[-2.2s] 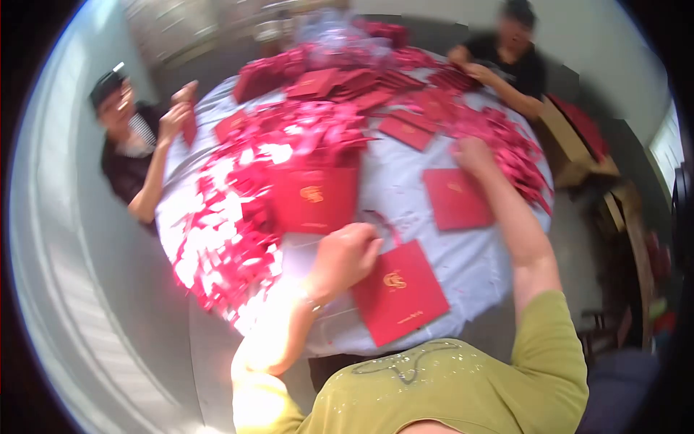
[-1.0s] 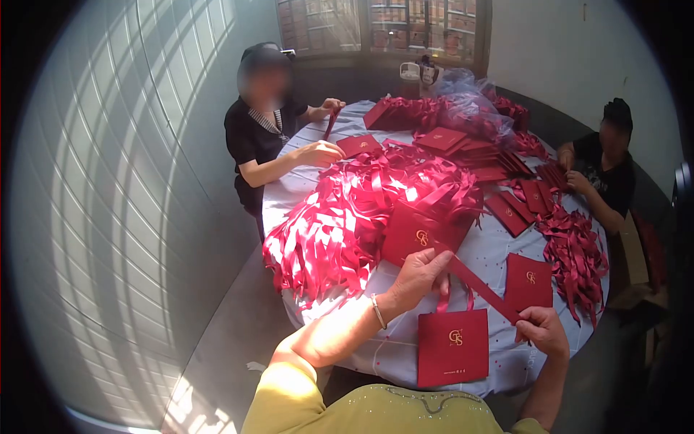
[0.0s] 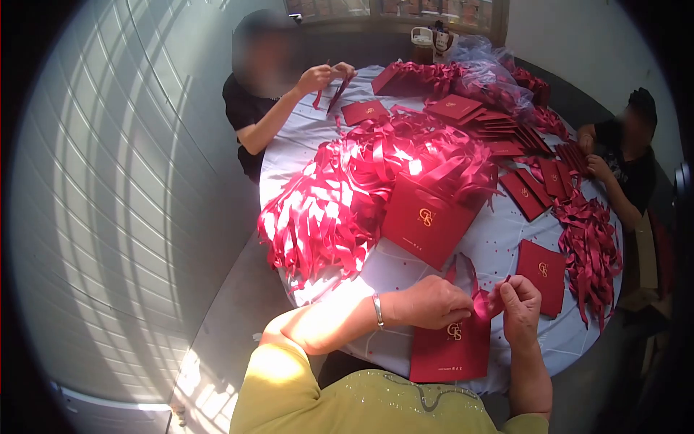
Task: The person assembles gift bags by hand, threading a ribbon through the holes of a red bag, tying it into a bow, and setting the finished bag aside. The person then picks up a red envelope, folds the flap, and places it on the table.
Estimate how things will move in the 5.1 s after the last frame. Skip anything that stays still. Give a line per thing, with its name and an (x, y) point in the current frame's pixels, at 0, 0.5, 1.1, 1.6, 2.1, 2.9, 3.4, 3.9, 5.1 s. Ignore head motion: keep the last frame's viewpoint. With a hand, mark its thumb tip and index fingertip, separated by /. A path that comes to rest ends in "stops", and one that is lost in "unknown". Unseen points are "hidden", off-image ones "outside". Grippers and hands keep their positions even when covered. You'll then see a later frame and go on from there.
pink satin ribbon: (485, 304) (571, 297) (532, 376) (531, 383) (532, 380) (524, 378) (525, 371) (529, 367) (535, 365)
left hand: (465, 316)/(467, 309) (465, 315)/(474, 295) (457, 323)/(473, 309) (469, 308)/(467, 300) (473, 311)/(471, 311) (466, 309)/(468, 309) (465, 313)/(469, 306) (463, 310)/(466, 311) (469, 318)/(467, 320)
right hand: (505, 283)/(500, 288) (605, 277)/(601, 276) (472, 353)/(478, 348) (468, 352)/(475, 347) (469, 352)/(476, 348) (466, 350)/(472, 345) (483, 340)/(486, 331) (479, 333)/(484, 326) (483, 332)/(485, 325)

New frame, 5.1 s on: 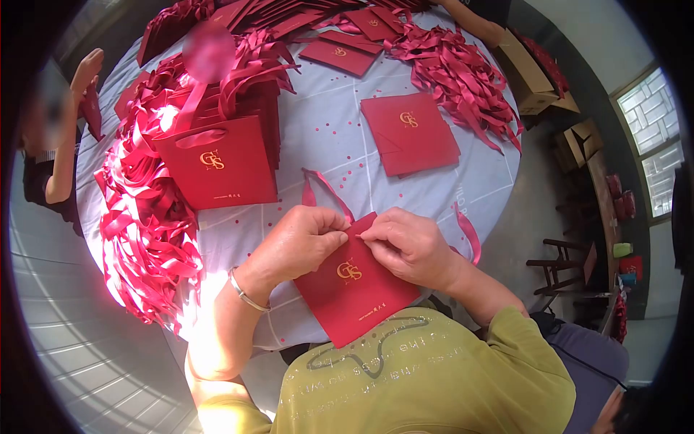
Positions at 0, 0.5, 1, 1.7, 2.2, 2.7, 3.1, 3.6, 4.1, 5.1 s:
red gift bag with gold logo: (356, 280) (347, 291) (349, 293) (354, 292) (354, 299) (351, 297) (354, 297) (361, 289) stops
pink satin ribbon: (472, 244) (463, 253) (459, 241) (465, 246) (468, 247) (464, 240) (448, 281) (439, 268) (444, 276) (410, 240)
left hand: (345, 237)/(346, 237) (342, 237)/(343, 231) (341, 245)/(338, 245) (351, 243)/(343, 240) (344, 245)/(339, 243) (347, 248)/(341, 241) (360, 245)/(347, 238) (366, 246)/(352, 236) (371, 250)/(357, 237) (363, 242)/(349, 239)
right hand: (375, 240)/(371, 235) (359, 247)/(361, 243) (366, 244)/(367, 241) (369, 249)/(371, 246) (357, 250)/(359, 245) (356, 250)/(363, 236) (366, 252)/(365, 231) (353, 230)/(358, 227) (356, 234)/(361, 239) (371, 174)/(376, 164)

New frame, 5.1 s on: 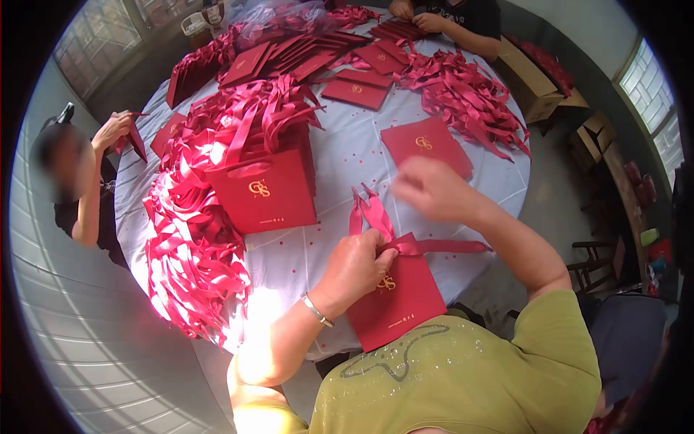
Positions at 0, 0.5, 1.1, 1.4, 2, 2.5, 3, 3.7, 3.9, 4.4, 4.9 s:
red gift bag with gold logo: (393, 293) (394, 295) (393, 294) (395, 298) (406, 296) (404, 284) stops
pink satin ribbon: (434, 246) (436, 247) (446, 263) (396, 238) (415, 236) (424, 241) (403, 229) (403, 220) (403, 218) (404, 216) (396, 215)
left hand: (393, 251)/(381, 251) (397, 252)/(388, 252) (391, 249)/(386, 244) (388, 258)/(391, 251) (375, 268)/(367, 268) (370, 254)/(360, 262) (369, 250)/(359, 255) (371, 250)/(363, 254) (371, 252)/(364, 256) (373, 251)/(365, 256) (367, 248)/(365, 258)
right hand: (395, 192)/(398, 184) (459, 258)/(456, 242) (477, 234)/(469, 232) (407, 255)/(402, 250) (429, 253)/(424, 244) (436, 229)/(430, 209) (390, 264)/(394, 256) (386, 259)/(385, 251) (383, 255)/(383, 247) (385, 253)/(387, 245) (390, 246)/(390, 239)

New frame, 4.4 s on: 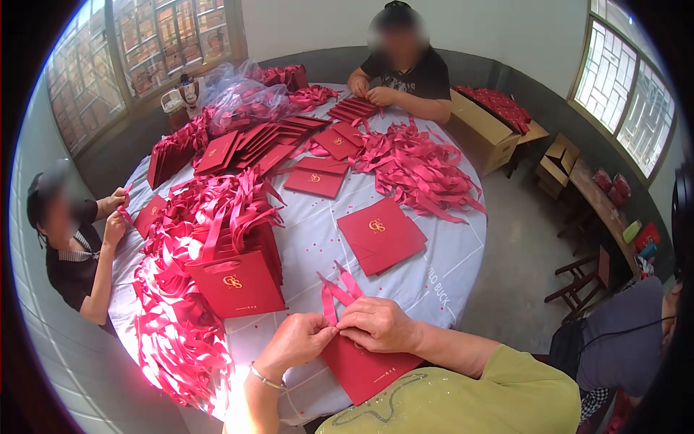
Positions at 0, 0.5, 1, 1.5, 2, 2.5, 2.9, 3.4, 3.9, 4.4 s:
pink satin ribbon: (357, 298) (348, 299) (351, 305) (351, 304) (351, 298) (352, 289) (382, 339) (383, 343) (381, 347) (363, 328)
left hand: (334, 330)/(330, 334) (329, 328)/(329, 336) (332, 331)/(335, 337) (329, 327)/(333, 333) (328, 328)/(333, 331) (328, 332)/(337, 332) (342, 340)/(341, 338) (343, 341)/(327, 340) (339, 339)/(329, 331) (344, 343)/(338, 339)
right hand: (344, 331)/(344, 325) (347, 325)/(345, 320) (354, 328)/(349, 323) (345, 335)/(343, 331) (339, 331)/(339, 327) (334, 328)/(337, 318) (344, 319)/(337, 320) (343, 337)/(330, 336) (336, 327)/(328, 319) (321, 270)/(323, 258)

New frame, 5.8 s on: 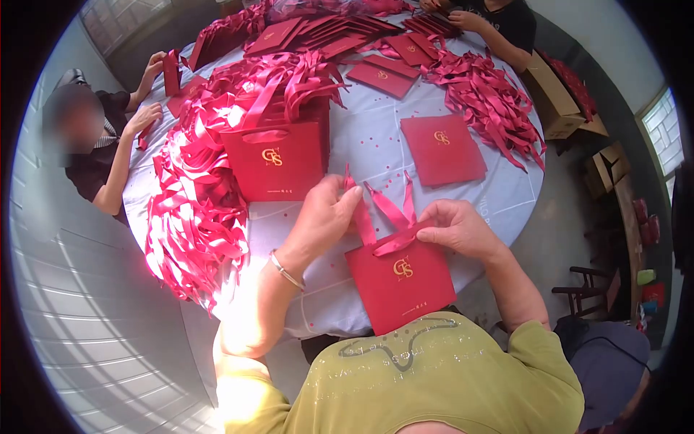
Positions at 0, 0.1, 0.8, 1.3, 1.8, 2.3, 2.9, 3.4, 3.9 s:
red gift bag with gold logo: (402, 282) (402, 282) (410, 284) (407, 284) (367, 179) (270, 174) (277, 171) (273, 178) (273, 178)
pink satin ribbon: (394, 243) (395, 243) (407, 237) (399, 238) (371, 144) (242, 160) (281, 136) (281, 143) (281, 143)
flat red bag with gold logo: (442, 150) (442, 150) (442, 150) (442, 150) (442, 150) (442, 150) (442, 150) (439, 150) (397, 253)
left hand: (358, 187)/(355, 191) (350, 181)/(331, 187) (382, 205)/(391, 217) (353, 174)/(361, 183) (232, 140)/(241, 128) (174, 149)/(178, 144) (240, 136)/(215, 119) (276, 143)/(248, 117) (393, 224)/(388, 201)
right hand: (420, 236)/(419, 226) (419, 235)/(419, 228) (430, 230)/(426, 222) (420, 230)/(418, 224) (419, 141)/(421, 127) (294, 159)/(303, 125) (299, 158)/(318, 130) (443, 186)/(439, 142) (403, 304)/(386, 263)

